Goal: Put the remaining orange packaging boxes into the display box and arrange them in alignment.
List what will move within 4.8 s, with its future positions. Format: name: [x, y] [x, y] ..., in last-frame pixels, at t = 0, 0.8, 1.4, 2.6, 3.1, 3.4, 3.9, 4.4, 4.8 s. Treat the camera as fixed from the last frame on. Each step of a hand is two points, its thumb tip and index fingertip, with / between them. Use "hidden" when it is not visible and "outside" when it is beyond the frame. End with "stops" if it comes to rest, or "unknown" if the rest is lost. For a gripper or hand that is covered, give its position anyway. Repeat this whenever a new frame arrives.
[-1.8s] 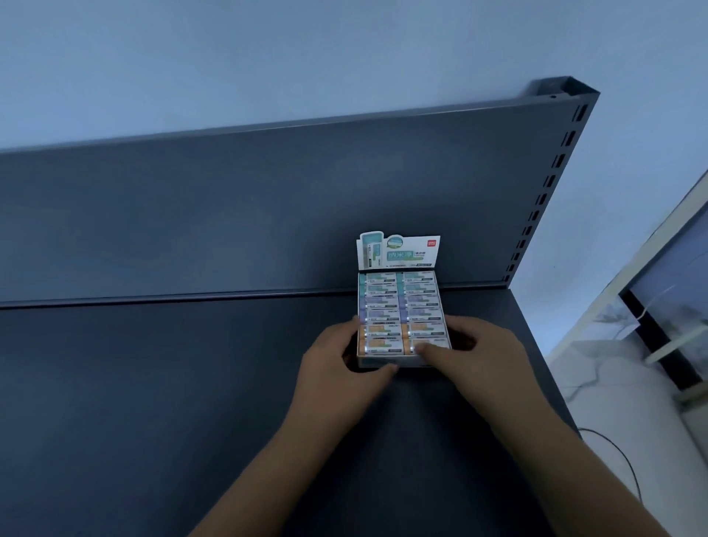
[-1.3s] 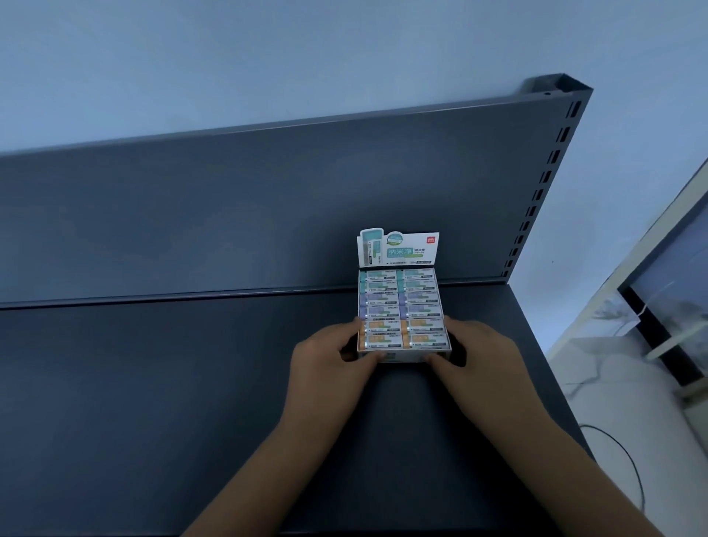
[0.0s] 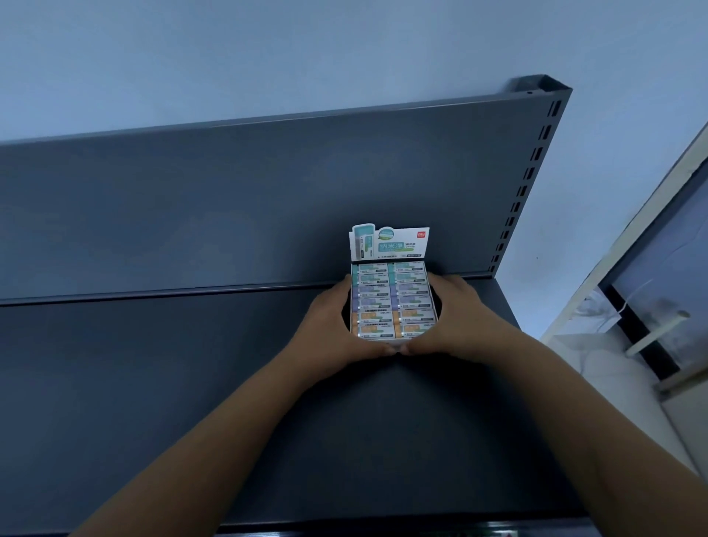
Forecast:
left hand: [397, 350]/[386, 280] [396, 346]/[378, 293] [390, 340]/[384, 311] [366, 261]/[378, 272] [363, 258]/[387, 270] [381, 282]/[393, 269] [377, 344]/[376, 299] [381, 337]/[366, 314] [382, 330]/[365, 314]
right hand: [398, 352]/[400, 280] [400, 348]/[405, 307] [412, 342]/[417, 325] [427, 272]/[410, 275] [425, 279]/[406, 272] [415, 302]/[400, 269] [417, 344]/[412, 295] [414, 331]/[429, 301] [414, 328]/[428, 300]

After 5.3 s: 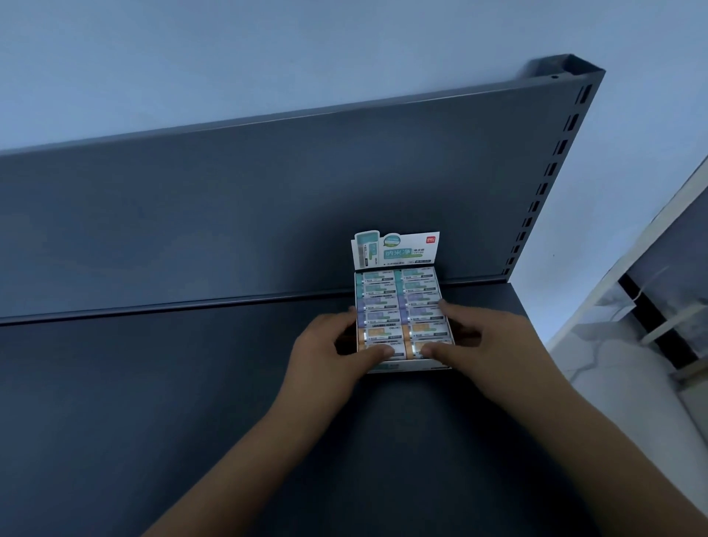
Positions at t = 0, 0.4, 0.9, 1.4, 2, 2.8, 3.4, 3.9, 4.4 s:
left hand: [390, 350]/[382, 314] [391, 351]/[386, 326] [389, 349]/[374, 339] [388, 351]/[386, 321] [406, 314]/[386, 276] [395, 327]/[385, 280] [387, 335]/[384, 303] [387, 336]/[383, 300] [403, 376]/[366, 293]
right hand: [427, 353]/[430, 319] [419, 348]/[423, 306] [423, 338]/[427, 302] [426, 342]/[434, 322] [413, 301]/[415, 277] [411, 322]/[412, 285] [410, 324]/[418, 292] [417, 337]/[417, 291] [424, 363]/[448, 291]

